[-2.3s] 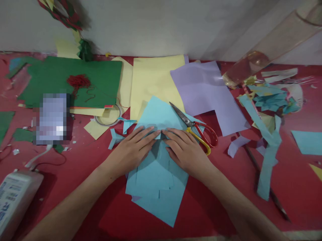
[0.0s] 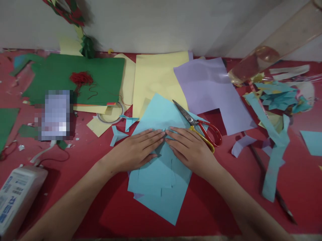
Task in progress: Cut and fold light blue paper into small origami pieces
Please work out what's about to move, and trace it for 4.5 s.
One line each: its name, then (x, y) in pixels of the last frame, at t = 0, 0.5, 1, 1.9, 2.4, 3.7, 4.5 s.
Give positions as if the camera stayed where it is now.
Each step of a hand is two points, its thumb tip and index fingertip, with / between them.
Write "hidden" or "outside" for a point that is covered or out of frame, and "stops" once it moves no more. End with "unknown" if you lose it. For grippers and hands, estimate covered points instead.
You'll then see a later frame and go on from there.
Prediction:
left hand: (157, 155)/(165, 140) (158, 156)/(166, 140) (158, 155)/(166, 140) (151, 141)/(163, 139) (149, 139)/(163, 139) (152, 134)/(161, 127) (159, 138)/(166, 129)

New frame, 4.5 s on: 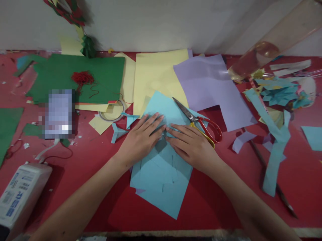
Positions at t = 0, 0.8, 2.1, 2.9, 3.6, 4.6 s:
left hand: (159, 135)/(166, 127) (158, 137)/(166, 133) (157, 139)/(166, 134) (156, 139)/(167, 135) (158, 140)/(168, 134) (158, 142)/(169, 135)

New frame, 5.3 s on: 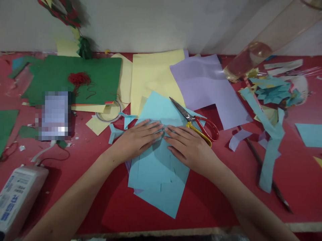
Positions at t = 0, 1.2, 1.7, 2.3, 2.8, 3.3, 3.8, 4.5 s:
small folded light blue paper: (163, 137) (162, 137) (162, 138) (158, 141) (155, 144) (162, 139) (165, 139) (167, 141)
large light blue paper sheets: (160, 161) (160, 161) (160, 161) (160, 161) (160, 161) (160, 161) (161, 162) (167, 159)
left hand: (155, 141)/(165, 135) (155, 141)/(165, 134) (155, 139)/(162, 134) (151, 141)/(159, 135) (135, 150)/(143, 146) (161, 129)/(164, 125) (160, 133)/(166, 125) (159, 137)/(167, 127)
right hand: (169, 145)/(164, 140) (168, 143)/(163, 140) (165, 144)/(161, 140) (165, 144)/(160, 138) (167, 143)/(161, 139) (167, 143)/(164, 131) (193, 126)/(193, 119) (195, 130)/(203, 115)

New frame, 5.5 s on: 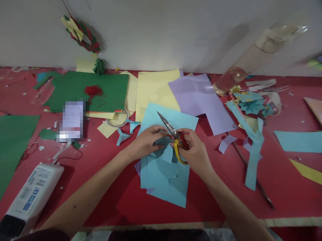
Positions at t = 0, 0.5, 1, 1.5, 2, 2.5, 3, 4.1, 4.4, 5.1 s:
small folded light blue paper: (164, 149) (164, 146) (164, 146) (162, 152) (168, 136) (166, 138) (163, 138) (152, 122) (133, 113) (166, 162)
scissors with red and yellow handles: (177, 137) (188, 129) (192, 128) (189, 132) (206, 134) (213, 140) (213, 140) (192, 143) (179, 152) (193, 146)
left hand: (164, 145)/(171, 137) (164, 151)/(171, 137) (158, 144)/(163, 141) (168, 132)/(169, 133) (173, 135)/(166, 122) (184, 149)/(185, 143) (175, 144)/(172, 150) (169, 132)/(163, 145) (158, 122)/(156, 142) (168, 145)/(184, 151)
right hand: (173, 144)/(176, 132) (181, 135)/(185, 126) (183, 128)/(183, 126) (173, 141)/(181, 130) (186, 135)/(197, 129) (187, 139)/(200, 134) (186, 141)/(198, 134) (187, 168)/(179, 141) (180, 189)/(167, 148) (195, 168)/(178, 139)

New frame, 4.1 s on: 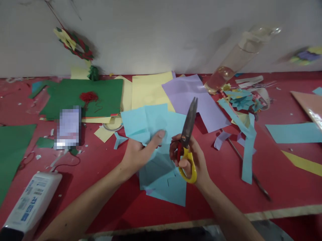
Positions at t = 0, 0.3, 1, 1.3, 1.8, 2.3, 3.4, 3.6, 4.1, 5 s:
small folded light blue paper: (146, 124) (127, 116) (160, 161) (159, 164) (161, 164) (146, 118) (155, 119) stops
scissors with red and yellow handles: (185, 141) (173, 151) (187, 143) (188, 145) (191, 145) (170, 158) (173, 156) stops
left hand: (163, 132)/(158, 145) (151, 123)/(151, 143) (161, 144)/(176, 149) (160, 145)/(177, 151) (165, 140)/(172, 140) (152, 121)/(149, 143) (162, 126)/(156, 147) (162, 126)/(158, 148) stops
right hand: (181, 165)/(173, 140) (175, 186)/(163, 148) (188, 164)/(173, 139) (188, 168)/(174, 141) (191, 168)/(173, 142) (171, 193)/(157, 151) (172, 185)/(158, 150) (173, 183)/(158, 150) (171, 178)/(159, 152) (172, 180)/(160, 153)

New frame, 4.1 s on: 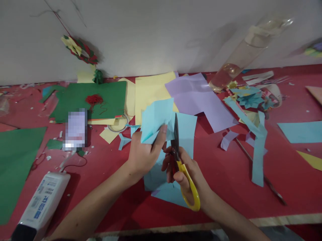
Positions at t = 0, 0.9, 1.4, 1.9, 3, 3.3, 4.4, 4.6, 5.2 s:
small folded light blue paper: (157, 120) (158, 121) (158, 121) (152, 119) (151, 119) (151, 119) (176, 138) (177, 140) (185, 130)
scissors with red and yellow handles: (178, 155) (178, 155) (177, 155) (179, 155) (178, 155) (177, 155) (192, 152) (195, 152) (195, 152)
left hand: (166, 128)/(161, 150) (166, 129)/(162, 151) (167, 128)/(163, 152) (165, 127)/(162, 150) (165, 126)/(162, 149) (165, 126)/(162, 149) (185, 148)/(172, 171) (184, 153)/(179, 164) (181, 149)/(178, 113)
right hand: (176, 180)/(163, 153) (177, 182)/(165, 154) (174, 177)/(165, 156) (179, 188)/(167, 152) (177, 186)/(166, 155) (176, 183)/(165, 155) (191, 137)/(186, 132) (192, 146)/(197, 128) (189, 145)/(188, 141)

